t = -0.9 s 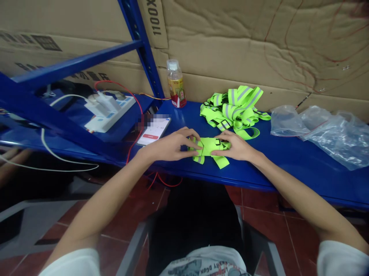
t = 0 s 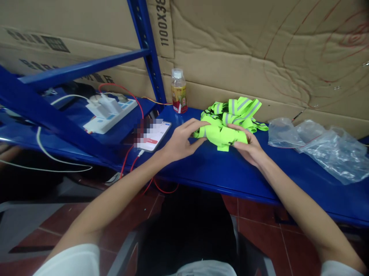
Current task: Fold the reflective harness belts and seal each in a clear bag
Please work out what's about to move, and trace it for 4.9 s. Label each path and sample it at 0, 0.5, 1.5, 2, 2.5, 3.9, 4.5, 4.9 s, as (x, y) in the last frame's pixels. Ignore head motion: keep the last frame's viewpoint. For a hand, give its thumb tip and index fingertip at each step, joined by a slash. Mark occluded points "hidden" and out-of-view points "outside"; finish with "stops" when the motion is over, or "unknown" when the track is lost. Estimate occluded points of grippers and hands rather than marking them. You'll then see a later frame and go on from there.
neon reflective harness belt: (221, 136) (222, 137) (232, 142) (229, 147) (226, 151) (222, 148) (224, 146) (224, 144)
clear zip bag: (282, 133) (282, 133) (282, 133) (282, 133) (304, 127) (227, 112) (226, 112) (219, 118)
left hand: (205, 138)/(212, 127) (204, 143)/(222, 139) (218, 145)/(235, 149) (266, 144)/(253, 143) (293, 124)/(288, 118) (212, 130)/(228, 126) (217, 131)/(228, 131) (221, 145)/(233, 130)
right hand: (230, 143)/(226, 128) (239, 128)/(227, 125) (228, 141)/(225, 127) unknown

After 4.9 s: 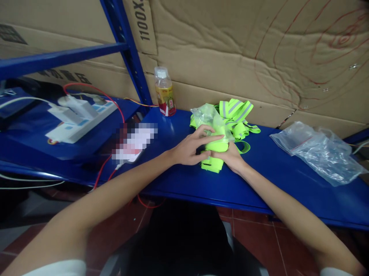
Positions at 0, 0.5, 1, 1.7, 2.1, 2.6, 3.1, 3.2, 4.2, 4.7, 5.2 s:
neon reflective harness belt: (215, 152) (220, 150) (216, 138) (218, 132) (215, 132) (218, 131) (217, 130) (218, 129) (215, 152) (208, 156) (214, 159)
clear zip bag: (209, 123) (220, 119) (214, 115) (219, 122) (215, 124) (218, 128) (217, 131) (218, 131) (216, 150) (208, 154) (215, 157)
left hand: (211, 153)/(224, 137) (222, 171)/(228, 140) (218, 157)/(216, 133) (208, 144)/(218, 129) (208, 134)/(205, 123) (212, 141)/(216, 135) (216, 147)/(218, 137) (213, 143)/(215, 142) (218, 147)/(217, 141) (212, 133)/(209, 137) (213, 136)/(209, 131)
right hand: (206, 153)/(209, 143) (211, 148)/(216, 136) (231, 129)/(213, 129) (219, 140)/(240, 116) (213, 146)/(220, 123) (220, 140)/(226, 127) (217, 142)/(224, 129) (216, 143)/(223, 130) (228, 134)/(230, 148) (224, 134)/(216, 142) (228, 130)/(221, 142)

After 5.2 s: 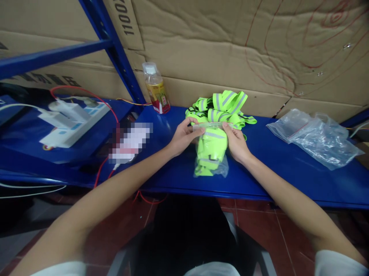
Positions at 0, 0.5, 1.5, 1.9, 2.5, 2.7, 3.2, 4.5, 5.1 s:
neon reflective harness belt: (210, 152) (235, 157) (212, 155) (206, 153) (205, 155) (204, 154) (204, 151) (208, 157) (210, 155)
clear zip bag: (211, 150) (234, 157) (214, 154) (207, 151) (205, 154) (204, 152) (204, 150) (208, 156) (210, 153)
left hand: (208, 129)/(203, 124) (213, 150)/(209, 149) (212, 132)/(212, 131) (211, 131)/(210, 131) (211, 133)/(210, 132) (210, 132)/(208, 130) (207, 125)/(206, 128) (209, 129)/(206, 132) (207, 126)/(204, 128)

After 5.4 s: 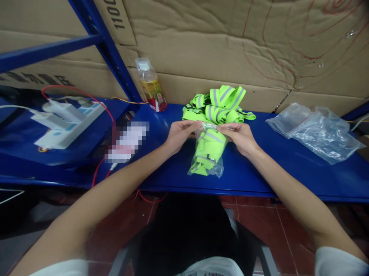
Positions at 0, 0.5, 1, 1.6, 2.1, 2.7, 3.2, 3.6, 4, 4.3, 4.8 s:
neon reflective harness belt: (208, 152) (208, 152) (207, 156) (206, 159) (204, 160) (206, 162) (205, 166) (207, 161) (209, 166) (208, 163) (210, 168)
clear zip bag: (208, 150) (208, 151) (207, 154) (206, 157) (205, 159) (207, 161) (207, 164) (209, 159) (211, 164) (209, 161) (211, 167)
left hand: (203, 124)/(201, 125) (203, 124)/(199, 126) (205, 129)/(201, 130) (209, 132)/(204, 133) (209, 135)/(205, 134) (209, 138)/(205, 137) (211, 141)/(206, 140) (208, 133)/(205, 134) (211, 138)/(205, 141) (208, 133)/(204, 137) (211, 141)/(207, 142)
right hand: (215, 129)/(217, 128) (215, 128)/(217, 127) (214, 131)/(214, 129) (210, 134)/(212, 132) (208, 135)/(210, 134) (209, 138)/(211, 135) (207, 141)/(209, 137) (212, 131)/(212, 131) (210, 135)/(210, 134) (210, 130)/(210, 132) (210, 134)/(210, 136)

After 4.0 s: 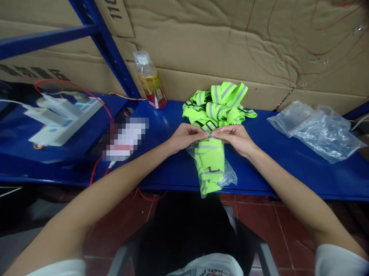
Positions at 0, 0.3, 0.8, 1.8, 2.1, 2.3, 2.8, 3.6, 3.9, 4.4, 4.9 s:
neon reflective harness belt: (210, 164) (208, 161) (210, 167) (210, 157) (212, 159) (211, 152) (220, 111) (183, 108) (206, 109) (204, 107) (196, 108)
clear zip bag: (212, 163) (210, 160) (211, 166) (211, 155) (212, 158) (211, 151) (221, 110) (183, 106) (206, 107) (204, 106) (197, 106)
neon reflective harness belt: (201, 110) (201, 110) (201, 110) (201, 110) (201, 110) (201, 110) (201, 110) (201, 110) (232, 118) (228, 112) (222, 122)
neon reflective harness belt: (230, 102) (230, 102) (230, 102) (230, 102) (230, 102) (230, 102) (230, 102) (230, 102) (260, 111) stops
left hand: (212, 136)/(206, 139) (210, 131)/(205, 135) (212, 139)/(208, 140) (206, 125)/(194, 135) (206, 125)/(195, 136) (203, 120)/(194, 131) (200, 118)/(200, 123) (182, 110)/(177, 105) (199, 112)/(194, 111) (200, 118)/(209, 115) (208, 127)/(217, 115)
right hand: (211, 133)/(211, 132) (211, 128)/(211, 130) (211, 132)/(211, 134) (208, 133)/(204, 140) (206, 147)/(203, 142) (209, 147)/(206, 146) (227, 120)/(219, 109) (205, 140)/(203, 129) (212, 136)/(207, 130) (225, 125)/(223, 117) (223, 133)/(218, 115)

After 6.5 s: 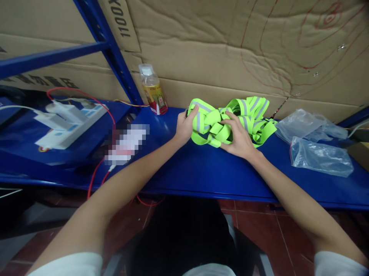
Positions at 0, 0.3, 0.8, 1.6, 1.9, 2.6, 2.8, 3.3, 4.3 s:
neon reflective harness belt: (209, 125) (210, 127) (218, 137) (217, 132) (216, 129) (213, 139) (214, 135) (217, 143) (213, 139)
right hand: (215, 143)/(219, 124) (225, 130)/(235, 115) (228, 128)/(224, 121) (229, 129)/(227, 119) (236, 126)/(233, 120) (218, 140)/(226, 136) (224, 131)/(231, 131) (231, 127)/(237, 132) (237, 118)/(236, 128)

